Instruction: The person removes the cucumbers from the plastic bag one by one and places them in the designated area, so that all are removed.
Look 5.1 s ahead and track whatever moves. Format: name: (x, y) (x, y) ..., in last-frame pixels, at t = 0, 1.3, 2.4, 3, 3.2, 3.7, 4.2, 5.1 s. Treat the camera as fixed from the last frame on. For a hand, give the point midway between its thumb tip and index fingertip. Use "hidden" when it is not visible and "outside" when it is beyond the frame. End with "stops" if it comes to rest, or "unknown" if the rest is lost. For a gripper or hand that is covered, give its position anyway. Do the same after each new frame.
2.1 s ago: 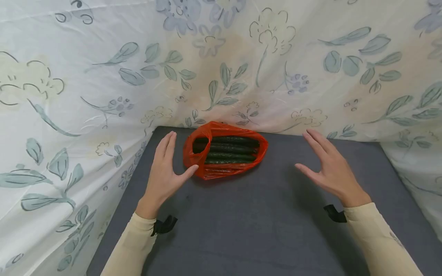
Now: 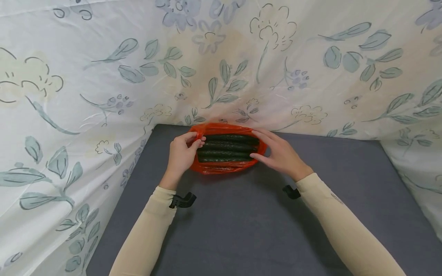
left hand: (203, 137) (198, 134) (198, 135) (197, 136) (196, 135) (197, 136) (195, 136) (193, 137)
right hand: (253, 145) (231, 141) (228, 146) (228, 148) (228, 147) (227, 146) (225, 144) (231, 142)

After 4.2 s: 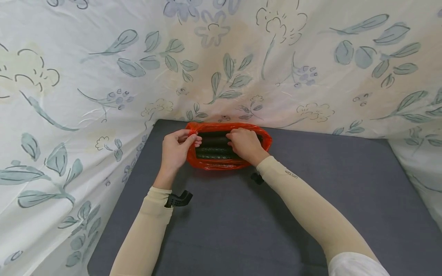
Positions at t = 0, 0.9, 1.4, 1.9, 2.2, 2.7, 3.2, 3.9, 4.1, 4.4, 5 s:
slim dark green cucumber: (224, 140) (225, 139) (229, 136) (237, 132) (245, 132) (256, 128) (275, 128) (297, 126) (302, 127) (307, 130) (309, 141)
right hand: (228, 140) (234, 138) (244, 136) (255, 130) (264, 130) (280, 130) (298, 130) (321, 128) (326, 130) (331, 134) (332, 144)

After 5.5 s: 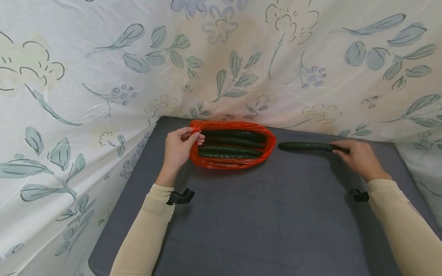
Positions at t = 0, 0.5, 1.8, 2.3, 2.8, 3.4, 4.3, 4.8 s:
slim dark green cucumber: (315, 146) (315, 151) (315, 151) (319, 155) stops
right hand: (336, 148) (333, 153) (330, 152) (315, 143) (296, 138) (273, 138) (257, 139) (250, 142)

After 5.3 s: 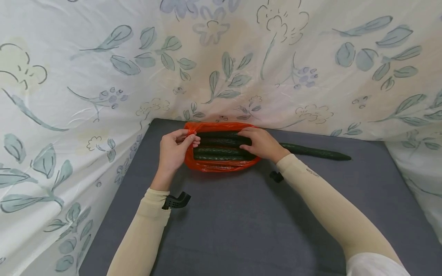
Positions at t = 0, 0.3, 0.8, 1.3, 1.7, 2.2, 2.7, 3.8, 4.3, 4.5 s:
right hand: (240, 142) (238, 140) (235, 136) (233, 135) (234, 135) (234, 135) (233, 135) (235, 133) (238, 132) (241, 131)

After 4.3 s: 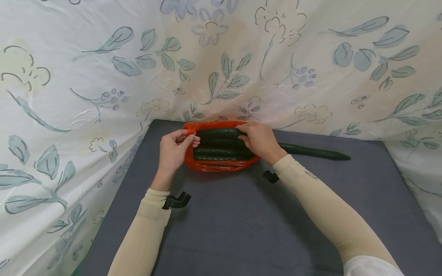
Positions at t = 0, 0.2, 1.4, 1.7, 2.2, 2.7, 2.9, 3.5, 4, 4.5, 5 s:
long dark green cucumber: (227, 133) (228, 133) (236, 135) (240, 134) (249, 134) (262, 133) (269, 133) (288, 134) (298, 142) (307, 146) (313, 154)
right hand: (238, 133) (240, 132) (259, 134) (265, 135) (276, 135) (287, 136) (294, 136) (313, 138) (324, 148) (333, 152) (339, 159)

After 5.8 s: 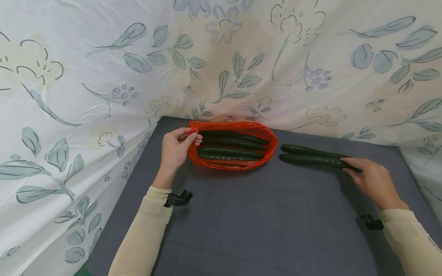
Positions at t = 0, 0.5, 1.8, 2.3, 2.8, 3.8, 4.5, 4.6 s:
right hand: (346, 166) (346, 171) (343, 171) (341, 163) (329, 155) (301, 146) (279, 142) (277, 142)

